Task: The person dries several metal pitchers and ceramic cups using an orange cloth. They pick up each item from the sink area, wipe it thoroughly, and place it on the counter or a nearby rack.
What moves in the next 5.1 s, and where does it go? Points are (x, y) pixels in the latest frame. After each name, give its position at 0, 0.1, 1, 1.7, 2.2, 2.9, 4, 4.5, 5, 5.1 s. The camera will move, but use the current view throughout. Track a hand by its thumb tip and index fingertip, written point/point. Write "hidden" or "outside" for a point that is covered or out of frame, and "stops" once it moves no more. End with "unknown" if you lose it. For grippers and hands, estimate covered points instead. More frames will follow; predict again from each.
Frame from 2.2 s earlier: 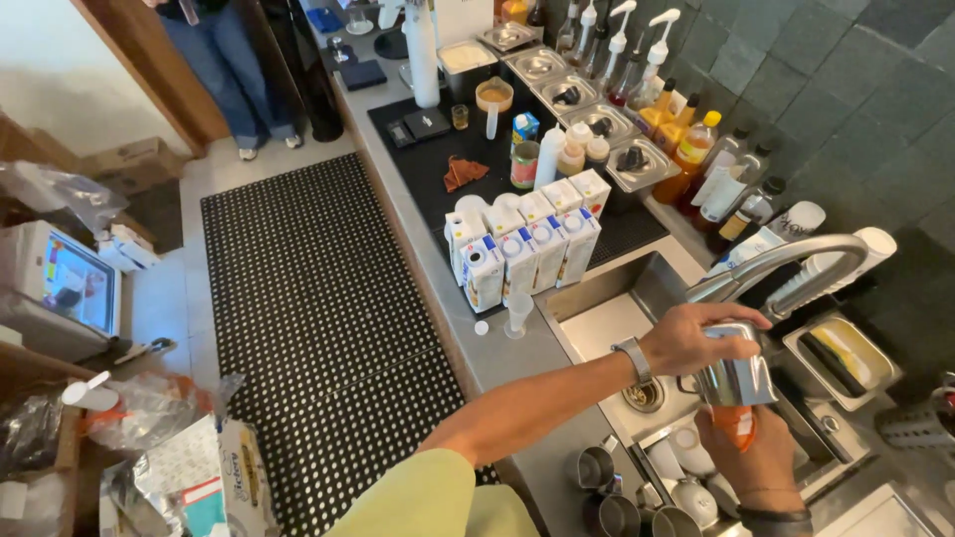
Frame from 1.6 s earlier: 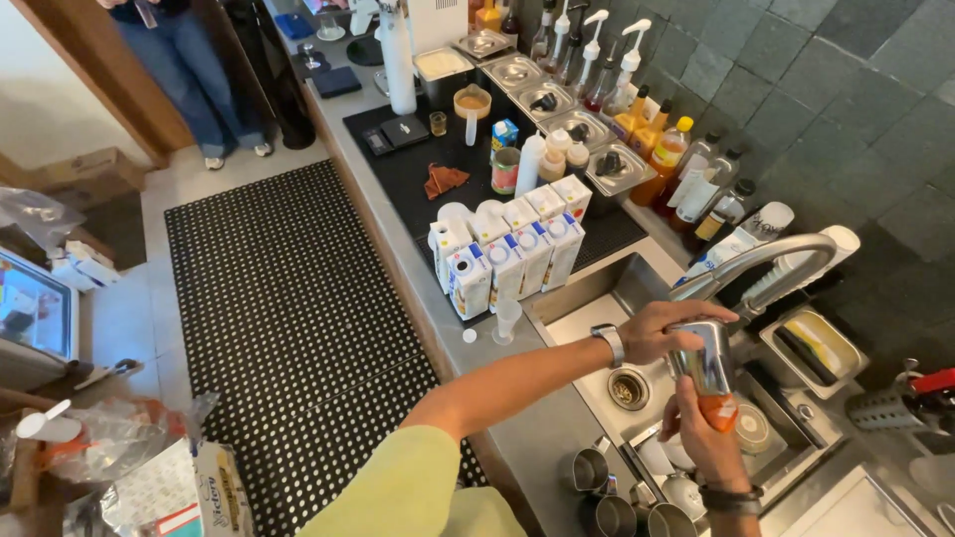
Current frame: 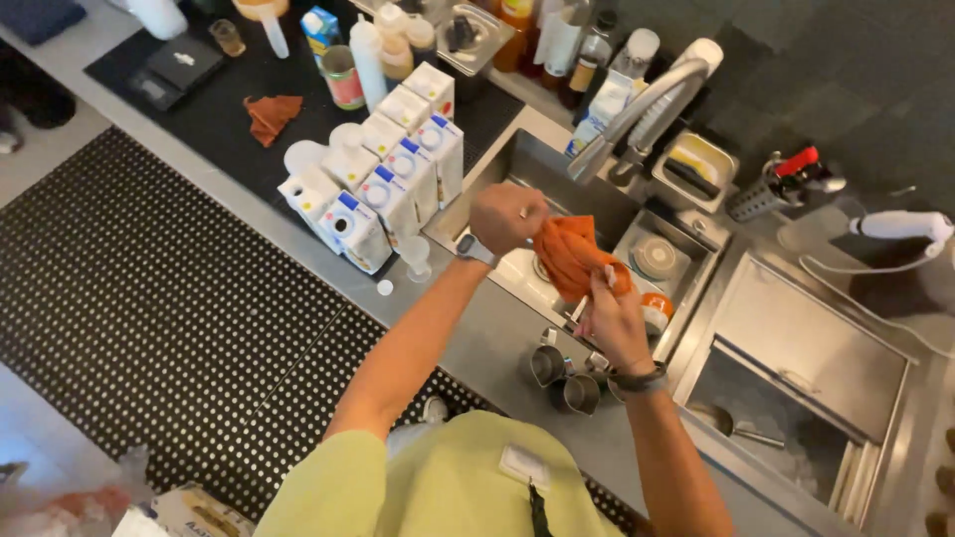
orange cloth: (576, 257) (591, 271) (559, 262) (575, 448) (552, 426) (538, 422) (570, 404) (387, 416) (199, 428) (125, 421)
medium steel pitcher: (534, 239) (508, 233) (530, 300) (481, 365) (521, 349) (506, 370) (516, 363) (371, 436) outside outside
small steel pitcher: (546, 364) (546, 364) (546, 364) (546, 364) (546, 364) (542, 379) (549, 344) (396, 422) outside outside
dark green metal pitcher: (579, 392) (579, 392) (579, 392) (579, 392) (579, 392) (577, 376) (565, 315) (426, 377) outside outside
large steel pitcher: (619, 386) (619, 386) (619, 386) (619, 386) (619, 386) (619, 386) (639, 377) (405, 387) (160, 396) (70, 397)
left hand: (545, 200)/(528, 215) (510, 186)/(492, 209) (486, 264)/(480, 307) (503, 343)/(484, 335) (554, 336)/(573, 330) (550, 364)/(569, 345) (545, 317)/(534, 332) (409, 378)/(381, 399) outside outside
right hand: (594, 269)/(590, 270) (622, 265)/(626, 268) (552, 269)/(517, 265) (590, 413)/(587, 445) (571, 399)/(571, 399) (549, 389)/(560, 382) (584, 365)/(617, 344) unknown

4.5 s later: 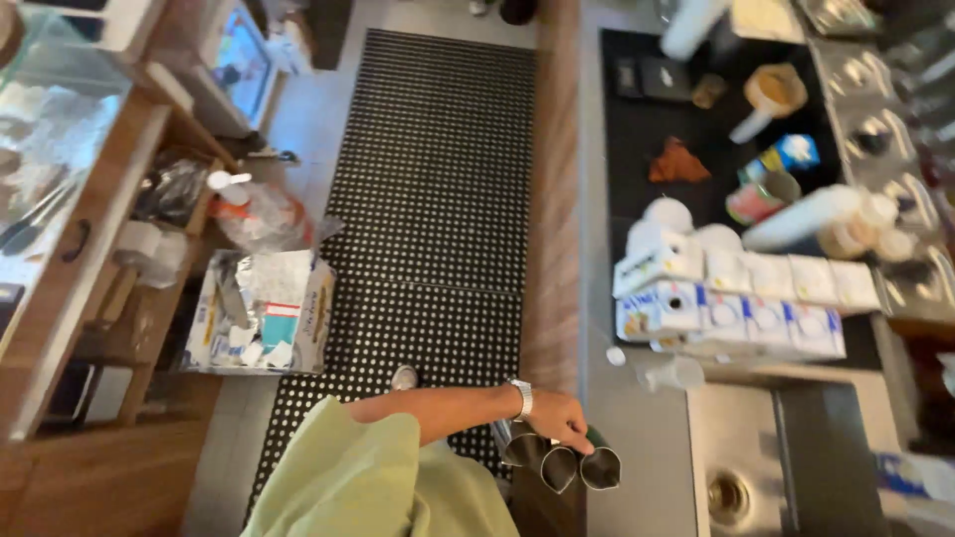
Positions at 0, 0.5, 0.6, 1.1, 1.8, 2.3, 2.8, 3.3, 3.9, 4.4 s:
orange cloth: (534, 442) (438, 294) (418, 241) (282, 5) outside outside (112, 4) (105, 6) outside outside
medium steel pitcher: (521, 445) (319, 235) (290, 188) (210, 63) (169, 7) outside outside outside outside outside
small steel pitcher: (558, 468) (334, 197) (298, 146) (185, 18) outside outside outside outside outside outside
dark green metal pitcher: (600, 465) (346, 165) (302, 114) (162, 2) outside outside outside outside outside outside
large steel pitcher: (570, 446) (450, 254) (418, 199) outside outside outside stops
black smartphone: hidden (71, 26) (71, 26) (71, 26) (71, 26) (71, 26) (52, 24) (40, 14) outside outside
left hand: (592, 451)/(556, 434) (344, 182)/(333, 207) (304, 136)/(294, 162) (186, 36)/(185, 49) outside outside outside outside outside outside

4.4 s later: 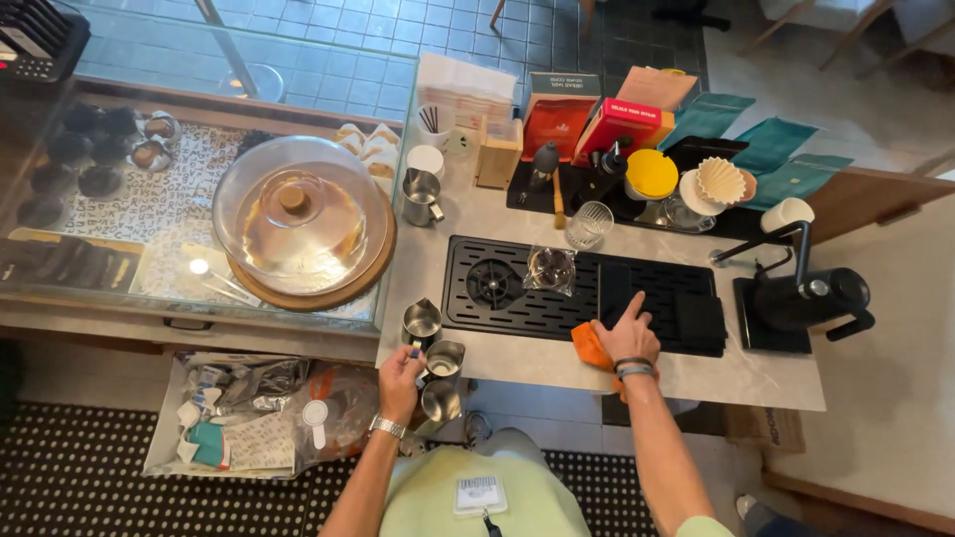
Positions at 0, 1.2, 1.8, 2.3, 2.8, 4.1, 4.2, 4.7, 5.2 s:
orange cloth: (592, 346) (458, 357) (462, 352) (474, 343) (474, 341) (399, 491) (350, 528) outside outside
medium steel pitcher: (440, 400) (441, 310) (444, 319) (441, 320) (436, 333) (398, 321) (398, 321) hidden hidden
small steel pitcher: (443, 359) (441, 280) (423, 286) (423, 286) (403, 272) (394, 300) (394, 300) hidden hidden
dark green metal pitcher: (421, 321) (409, 262) (410, 229) (409, 230) (409, 230) (409, 230) (409, 230) hidden hidden
left hand: (423, 357)/(426, 357) (418, 282)/(425, 291) (424, 250)/(419, 254) (420, 315)/(420, 325) (410, 299)/(415, 301) (363, 461)/(370, 461) (314, 517)/(325, 507) outside outside
right hand: (593, 323)/(642, 292) (443, 340)/(442, 290) (457, 338)/(435, 296) (462, 330)/(419, 306) (451, 339)/(417, 328) (375, 465)/(360, 451) (326, 513)/(311, 498) outside outside

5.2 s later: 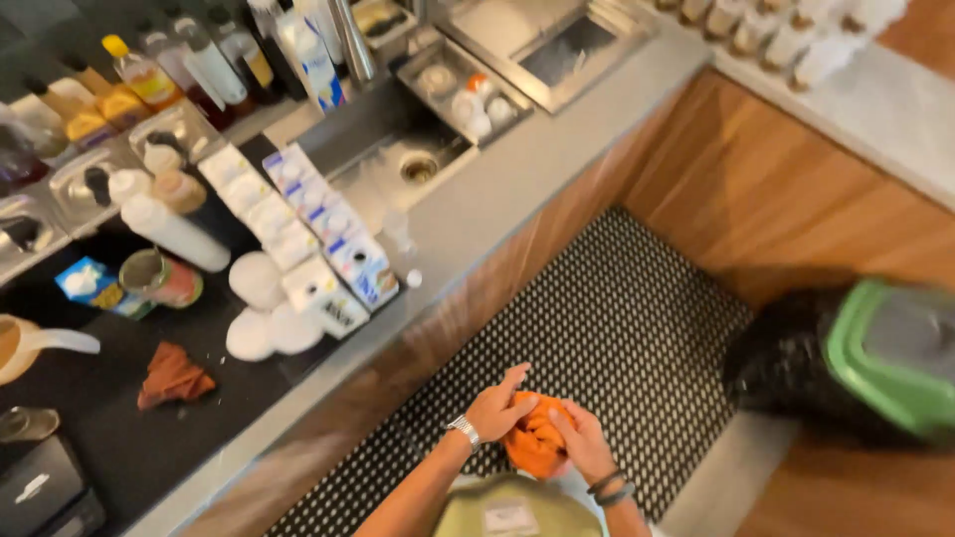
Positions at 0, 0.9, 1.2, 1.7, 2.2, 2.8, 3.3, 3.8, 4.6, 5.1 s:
orange cloth: (539, 436) (601, 183) (613, 157) outside outside outside outside (516, 8) (554, 121) (611, 23)
grey-beige saucer: (434, 79) (456, 28) (448, 35) outside outside outside outside outside (532, 99) (513, 153)
left hand: (534, 399)/(528, 364) (462, 73)/(438, 73) (462, 83)/(432, 73) (467, 19)/(442, 21) outside outside (438, 1)/outside outside (518, 116)/(505, 117) (498, 164)/(487, 169)
right hand: (551, 410)/(546, 418) (620, 165)/(620, 179) (628, 153)/(633, 140) outside outside (482, 32)/(453, 12) outside outside (528, 104)/(523, 123) outside/(598, 14)

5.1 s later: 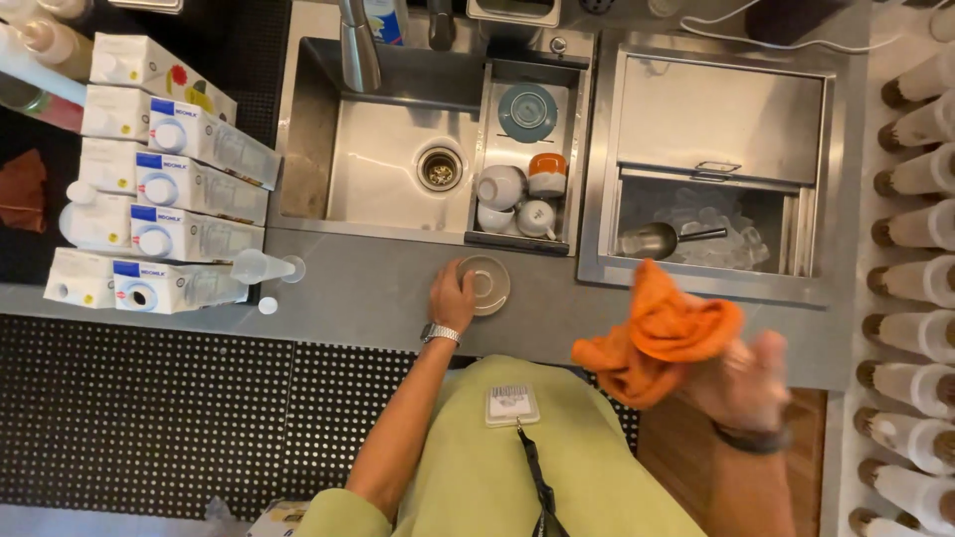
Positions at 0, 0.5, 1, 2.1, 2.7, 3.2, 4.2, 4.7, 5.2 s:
orange cloth: (657, 337) (627, 361) (615, 418) (705, 180) (533, 69) (527, 145) (513, 176) (511, 229) (617, 261)
blue saucer: (527, 112) (527, 112) (534, 110) (541, 76) hidden hidden (507, 185) (480, 209) (472, 280)
left hand: (469, 272)/(462, 260) (509, 162)/(507, 154) (550, 136)/(524, 83) (541, 68)/(521, 54) (476, 51)/(520, 35) (509, 86)/(544, 70) (510, 120)/(537, 115) (482, 214)/(470, 244) (456, 278)/(451, 303)
right hand: (774, 333)/(666, 304) (626, 377)/(629, 363) (626, 421)/(638, 418) (685, 187)/(713, 173) (493, 137)/(490, 66) (526, 42)/(530, 33) (545, 111)/(527, 127) (527, 134)/(527, 170) (641, 191)/(633, 229)

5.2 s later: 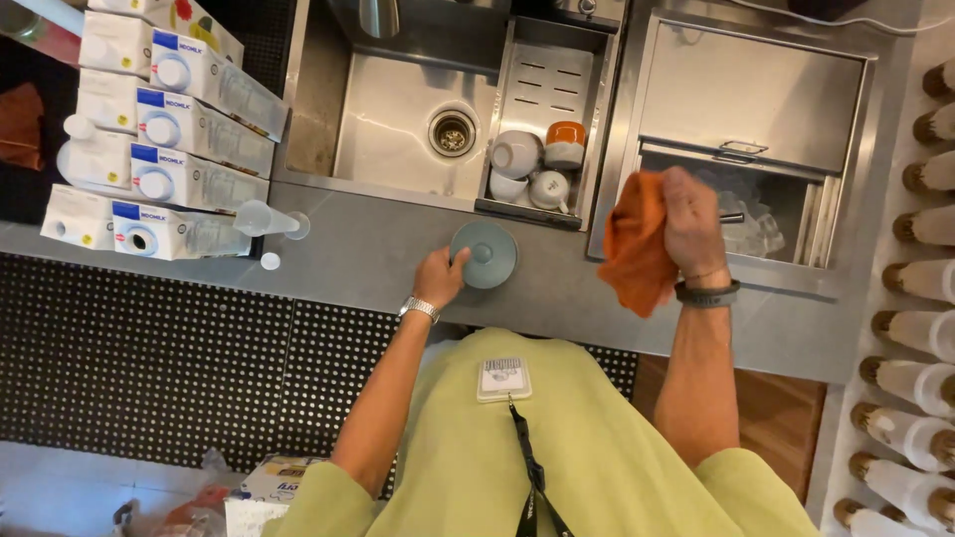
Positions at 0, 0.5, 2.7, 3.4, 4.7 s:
orange cloth: (639, 243) (531, 311) (518, 205) (358, 437) (208, 439)
grey-beige saucer: (490, 257) (488, 253) (514, 268) stops
blue saucer: (483, 254) (419, 242) hidden hidden hidden
white cup with dark patterned rim: (515, 152) (515, 152) (427, 242) (288, 423) (189, 508)
left hand: (468, 250)/(460, 275) (398, 244)/(399, 258) (426, 239)/(412, 173) (274, 476)/(253, 408) (242, 480)/(141, 374)
right hand: (672, 171)/(659, 210) (504, 261)/(515, 277) (523, 243)/(553, 202) (361, 389)/(355, 383) (220, 464)/(186, 415)

